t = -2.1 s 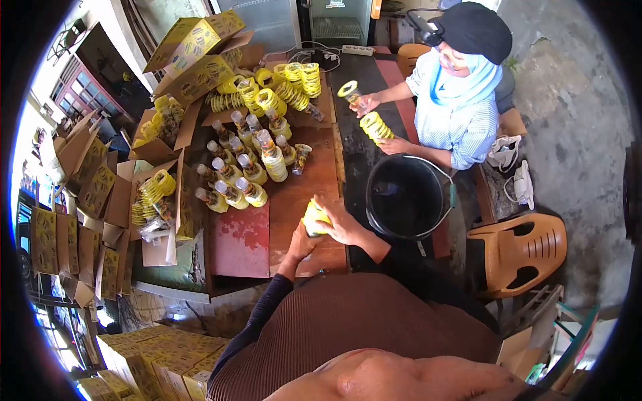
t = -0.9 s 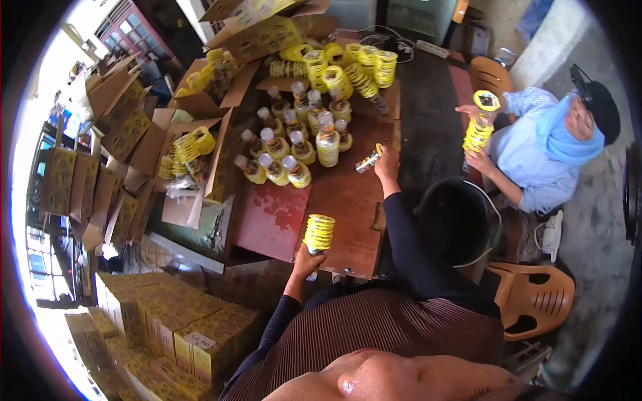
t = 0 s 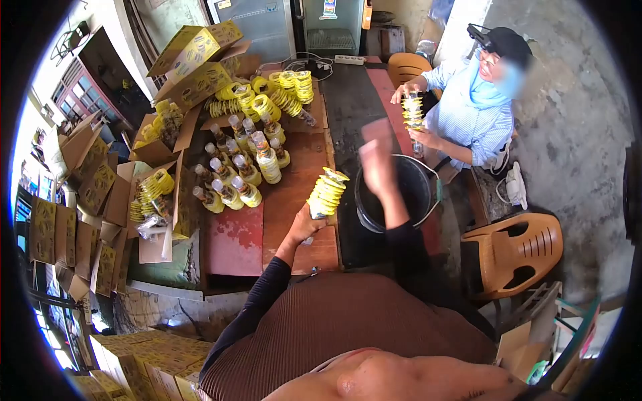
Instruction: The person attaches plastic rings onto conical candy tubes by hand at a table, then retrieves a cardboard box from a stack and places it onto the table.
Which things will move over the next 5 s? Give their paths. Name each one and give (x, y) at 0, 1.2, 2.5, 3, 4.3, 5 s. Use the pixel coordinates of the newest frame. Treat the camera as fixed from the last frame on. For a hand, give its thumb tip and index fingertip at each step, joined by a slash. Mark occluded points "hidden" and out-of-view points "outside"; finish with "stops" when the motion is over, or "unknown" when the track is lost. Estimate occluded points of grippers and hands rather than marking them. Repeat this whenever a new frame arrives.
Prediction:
stack of candy tubes with yellow rings: (325, 196) (265, 185) stops
left hand: (326, 219)/(322, 206) (248, 182)/(266, 186) (297, 331)/(296, 332) (281, 354)/(283, 353) (234, 361)/(237, 360) (231, 372)/(231, 369)
right hand: (339, 166)/(340, 150) (387, 221)/(387, 213) (345, 303)/(344, 300) (323, 315)/(324, 312) (232, 340)/(235, 340) (180, 364)/(181, 364)

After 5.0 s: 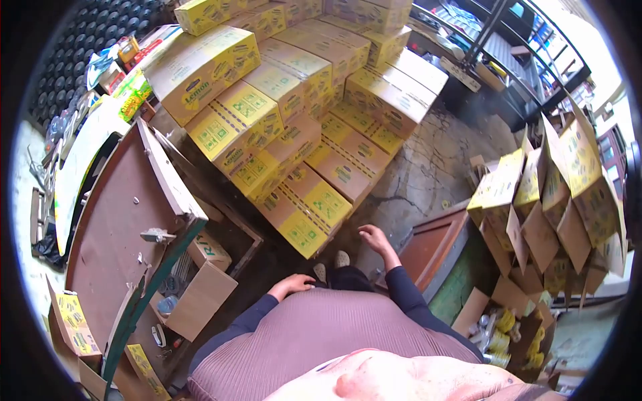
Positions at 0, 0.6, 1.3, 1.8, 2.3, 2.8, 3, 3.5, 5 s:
sealed yellow and brown Lemon cardboard box: (204, 70) (204, 70) (201, 63) (204, 69) (250, 98) (266, 115) (288, 146) (376, 269) outside
left hand: (312, 286)/(314, 278) (260, 207)/(256, 207) (177, 106)/(159, 114) (177, 107)/(169, 107) (226, 174)/(213, 166) (221, 165)/(232, 151) (230, 183)/(242, 169) (320, 245)/(331, 241) outside
right hand: (360, 230)/(358, 226) (332, 119)/(331, 117) (247, 39)/(260, 32) (240, 51)/(255, 45) (320, 70)/(320, 74) (351, 83)/(326, 88) (373, 134)/(351, 132) (429, 297)/(419, 284) outside

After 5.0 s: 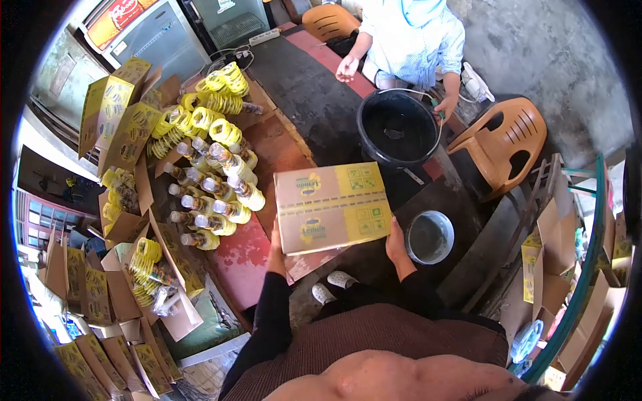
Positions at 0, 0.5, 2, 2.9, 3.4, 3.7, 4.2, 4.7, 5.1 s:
sealed yellow and brown Lemon cardboard box: (332, 208) (325, 201) (312, 226) stops
left hand: (278, 215)/(290, 214) (262, 228)/(278, 222) (274, 382)/(273, 379) outside stops
right hand: (394, 216)/(385, 209) (384, 218)/(378, 213) (275, 316)/(271, 314) (271, 390)/(272, 387) outside outside outside outside outside

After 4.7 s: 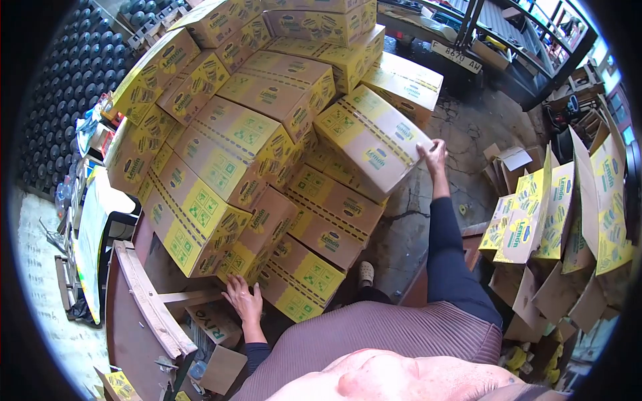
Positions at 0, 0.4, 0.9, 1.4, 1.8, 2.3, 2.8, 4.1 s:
sealed yellow and brown Lemon cardboard box: (371, 138) (363, 163) (363, 163) (360, 184) (363, 193) (354, 223) (353, 240) outside
left hand: (255, 284)/(237, 274) (256, 283)/(238, 274) (256, 284)/(238, 273) (293, 242)/(276, 224) (305, 186)/(303, 181) (299, 247)/(293, 244) (290, 229)/(304, 227) outside
right hand: (416, 143)/(433, 139) (383, 212)/(392, 211) (421, 138)/(422, 136) (434, 185)/(424, 183) (423, 168)/(404, 166) (419, 208)/(398, 209) (418, 248)/(398, 238) outside

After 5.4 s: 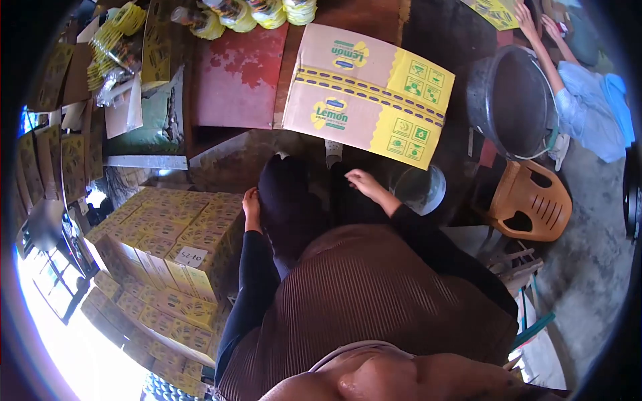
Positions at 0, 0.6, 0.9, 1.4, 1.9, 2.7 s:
left hand: (256, 187)/(256, 184) (266, 209)/(265, 202) (258, 186)/(258, 180) (267, 214)/(267, 211) (258, 215)/(257, 208) (278, 162)/(280, 154)
right hand: (348, 175)/(345, 174) (312, 178)/(306, 175) (298, 159)/(296, 149) (325, 190)/(315, 173) (328, 181)/(322, 174) (366, 182)/(370, 177)

